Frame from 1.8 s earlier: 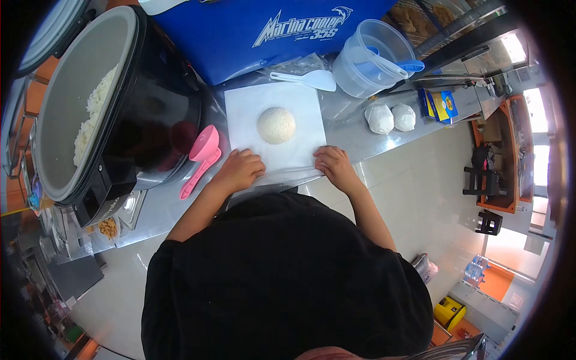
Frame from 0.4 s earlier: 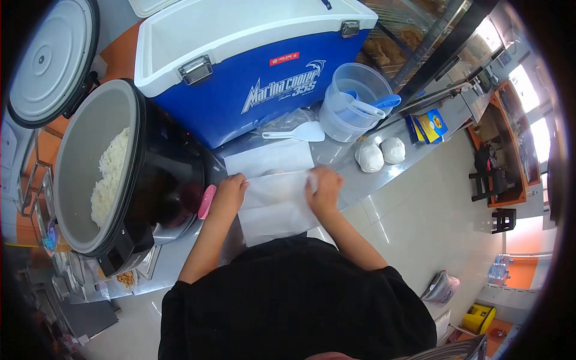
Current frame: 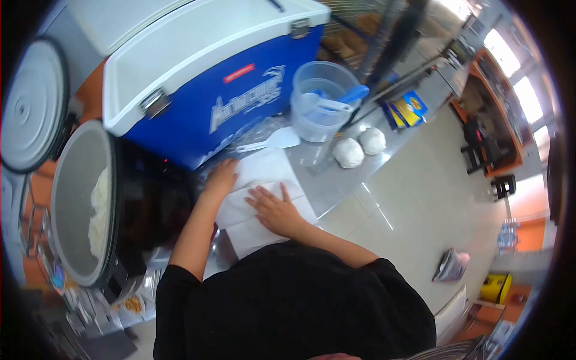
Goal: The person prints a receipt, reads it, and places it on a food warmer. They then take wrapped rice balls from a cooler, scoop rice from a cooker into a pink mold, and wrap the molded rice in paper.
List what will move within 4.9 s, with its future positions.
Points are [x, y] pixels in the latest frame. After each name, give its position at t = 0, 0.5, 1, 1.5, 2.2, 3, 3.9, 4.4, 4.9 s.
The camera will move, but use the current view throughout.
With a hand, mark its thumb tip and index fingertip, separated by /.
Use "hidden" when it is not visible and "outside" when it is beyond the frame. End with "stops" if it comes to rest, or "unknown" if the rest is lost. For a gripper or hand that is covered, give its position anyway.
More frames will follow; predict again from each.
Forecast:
white wrapping paper sheet: [258, 192] [258, 189] [252, 190] [259, 190] [256, 196] [256, 203] [257, 195] stops
left hand: [236, 175]/[234, 162] [246, 176]/[242, 165] [245, 180]/[249, 166] [243, 186]/[246, 174] [243, 203]/[249, 189] [238, 210]/[238, 205] [251, 224]/[245, 212] [241, 206]/[232, 192] [242, 209]/[243, 205]
right hand: [258, 217]/[248, 199] [260, 217]/[250, 199] [268, 202]/[261, 180] [287, 165]/[286, 156] [273, 183]/[266, 174] [285, 181]/[278, 177] [287, 199]/[278, 192] [275, 184]/[269, 172] [279, 194]/[274, 190]

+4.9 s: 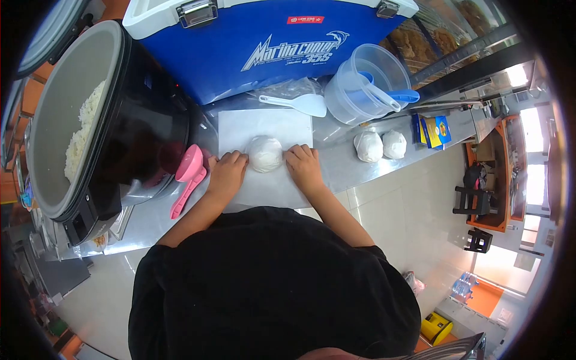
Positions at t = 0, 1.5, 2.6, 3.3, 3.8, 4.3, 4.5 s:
white rice ball: [265, 154] [272, 158] [283, 172] [339, 165] stops
white wrapping paper sheet: [265, 154] [271, 157] [282, 171] [339, 165] stops
pink rice mold scoop: [190, 174] [190, 174] [190, 174] [190, 174] [194, 174] [262, 43] [77, 77]
left hand: [245, 164]/[246, 160] [271, 177]/[262, 146] [286, 181]/[276, 153] [278, 188]/[286, 165] [194, 205]/[189, 197] [126, 248]/[122, 259] [103, 213]/[70, 219]
right hand: [288, 161]/[285, 155] [271, 187]/[282, 155] [311, 185]/[306, 157] [346, 163]/[360, 148] [233, 212]/[227, 203] [208, 78]/[258, 24] [49, 94]/[42, 75]

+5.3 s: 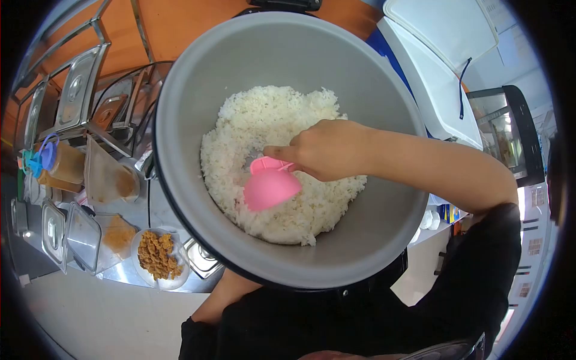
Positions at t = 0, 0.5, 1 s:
pink rice mold scoop: [272, 184] [269, 206] [260, 198]
right hand: [300, 166]/[276, 153] [317, 207]/[305, 192] [301, 210]/[297, 201]

